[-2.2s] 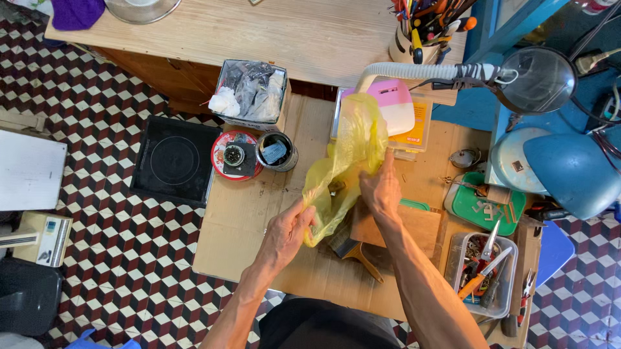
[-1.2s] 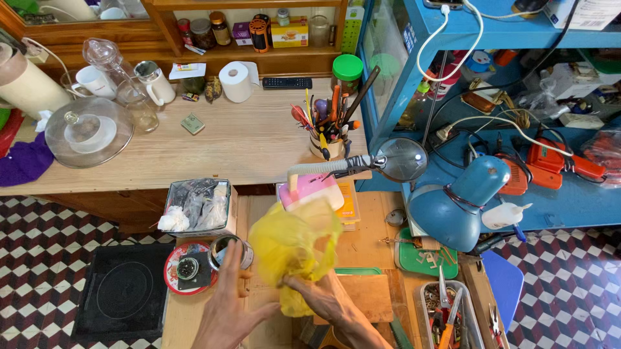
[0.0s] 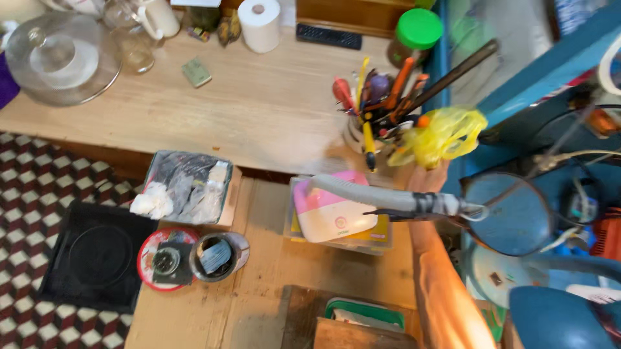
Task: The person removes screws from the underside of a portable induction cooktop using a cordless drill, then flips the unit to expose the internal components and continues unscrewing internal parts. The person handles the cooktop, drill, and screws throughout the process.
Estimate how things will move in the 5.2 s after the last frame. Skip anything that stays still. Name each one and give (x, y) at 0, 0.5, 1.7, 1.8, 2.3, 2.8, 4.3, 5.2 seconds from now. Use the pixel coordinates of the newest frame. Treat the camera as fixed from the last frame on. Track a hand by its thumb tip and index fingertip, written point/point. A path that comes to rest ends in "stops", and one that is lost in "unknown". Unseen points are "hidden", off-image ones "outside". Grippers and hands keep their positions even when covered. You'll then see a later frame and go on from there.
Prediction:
yellow plastic bag: (441, 136) (423, 164) stops
small brown wooden board: (364, 336) (364, 336) outside (262, 335) (249, 321) (251, 347) outside (278, 327)
green-lidded container with Liver Detox carton on top: (365, 313) (365, 313) (365, 313) (365, 313) outside (356, 348) outside outside
left hand: (355, 328)/(342, 294) outside outside (221, 348)/(234, 331) outside/(244, 345) outside/(311, 325) outside outside

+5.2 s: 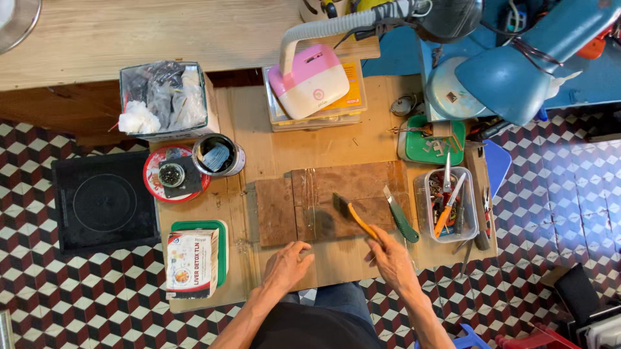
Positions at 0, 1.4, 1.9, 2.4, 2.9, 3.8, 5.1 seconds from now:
orange-handled paintbrush: (355, 215) (410, 211) (410, 206) (371, 189) (287, 136) hidden hidden
black portable induction cooktop: (107, 202) (107, 202) (107, 202) (107, 202) (107, 202) (128, 195) (92, 203)
left hand: (311, 257)/(307, 247) (357, 148)/(369, 135) (360, 145)/(362, 138) (448, 160)/(440, 152) (267, 223)/(262, 214) (145, 229)/(159, 234) (85, 224)/(98, 228)
right hand: (371, 240)/(369, 230) (442, 222)/(426, 222) (439, 217)/(422, 216) (406, 199)/(398, 193) (325, 139)/(323, 140) unknown

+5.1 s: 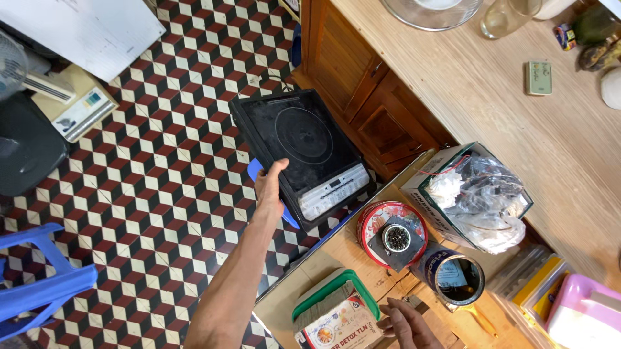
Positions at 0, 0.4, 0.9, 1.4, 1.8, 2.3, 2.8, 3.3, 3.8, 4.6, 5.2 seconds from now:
black portable induction cooktop: (306, 155) (177, 158) outside outside outside outside outside outside outside outside outside
left hand: (284, 162)/(276, 162) (158, 190)/(167, 174) outside outside outside outside outside outside/(363, 327) outside/(362, 317) outside/(367, 313) outside/(378, 347)
right hand: (398, 313)/(393, 301) (411, 329)/(406, 314) outside outside outside outside outside outside outside outside outside

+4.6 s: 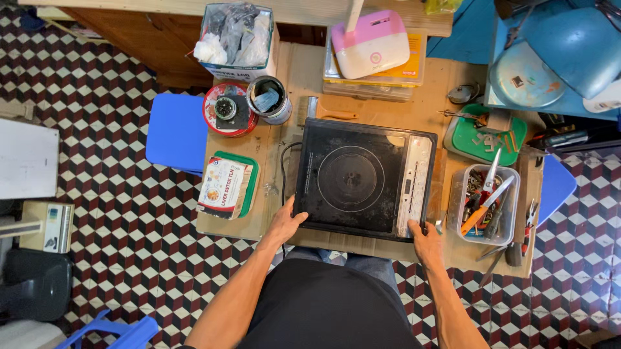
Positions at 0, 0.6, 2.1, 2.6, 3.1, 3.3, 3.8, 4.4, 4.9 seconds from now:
black portable induction cooktop: (364, 180) (364, 180) (365, 177) (365, 183) (372, 217) (377, 204) (381, 161) (364, 173) (367, 161)
left hand: (306, 213)/(293, 193) (313, 207)/(302, 202) (315, 198)/(298, 186) (306, 192)/(296, 186) (300, 212)/(295, 219) (299, 195)/(292, 199) (325, 167)/(311, 144) (334, 142)/(308, 149) (329, 169)/(309, 159)
right hand: (413, 219)/(423, 220) (429, 227)/(431, 226) (418, 221)/(418, 224) (432, 234)/(434, 244) (470, 250)/(468, 245) (485, 225)/(476, 221) (491, 165)/(472, 166) (434, 152)/(434, 149) (443, 241)/(434, 236)

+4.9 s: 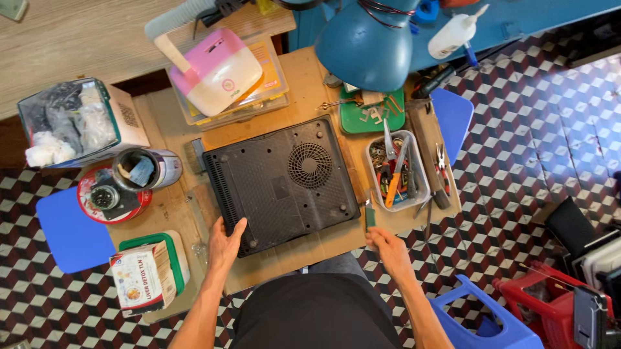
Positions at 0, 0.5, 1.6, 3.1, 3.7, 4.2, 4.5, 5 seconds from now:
yellow and black cordless drill: (433, 81) (433, 81) (433, 81) (458, 87) (555, 194) (439, 232) (396, 202) (373, 179)
left hand: (243, 220)/(222, 215) (250, 235)/(224, 223) (331, 235)/(324, 228) (350, 206)/(316, 179) (345, 224)/(314, 192) (301, 227)/(277, 192) stops
right hand: (375, 231)/(368, 228) (432, 234)/(421, 237) (402, 212)/(404, 212) (446, 73)/(449, 72) (537, 203)/(526, 192) (420, 232)/(419, 220) (375, 207)/(378, 201) (359, 188)/(368, 170)

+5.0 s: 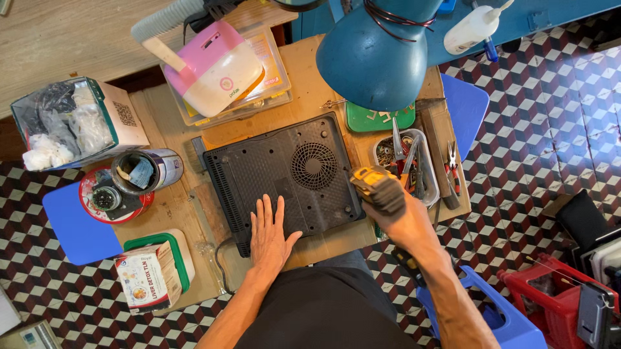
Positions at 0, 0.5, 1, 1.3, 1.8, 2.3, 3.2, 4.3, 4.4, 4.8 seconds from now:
yellow and black cordless drill: (380, 194) (384, 186) (389, 184) (387, 187) (394, 191) (403, 193) (366, 154) (363, 291) (355, 290) (345, 288)
left hand: (300, 233)/(279, 197) (301, 228)/(283, 197) (345, 181)/(339, 161) (348, 176)/(344, 160) (348, 173)/(347, 164) (336, 168)/(328, 170) (288, 181)/(286, 180) (302, 260)/(299, 260) (306, 254)/(308, 255) (311, 237)/(313, 242)
right hand: (365, 205)/(376, 183) (362, 198)/(372, 187) (366, 196)/(375, 185) (365, 197)/(374, 192) (371, 202)/(377, 200) (374, 204)/(379, 199) (340, 166)/(346, 165) (349, 310)/(356, 300) (342, 308)/(348, 298) (328, 304)/(333, 296)

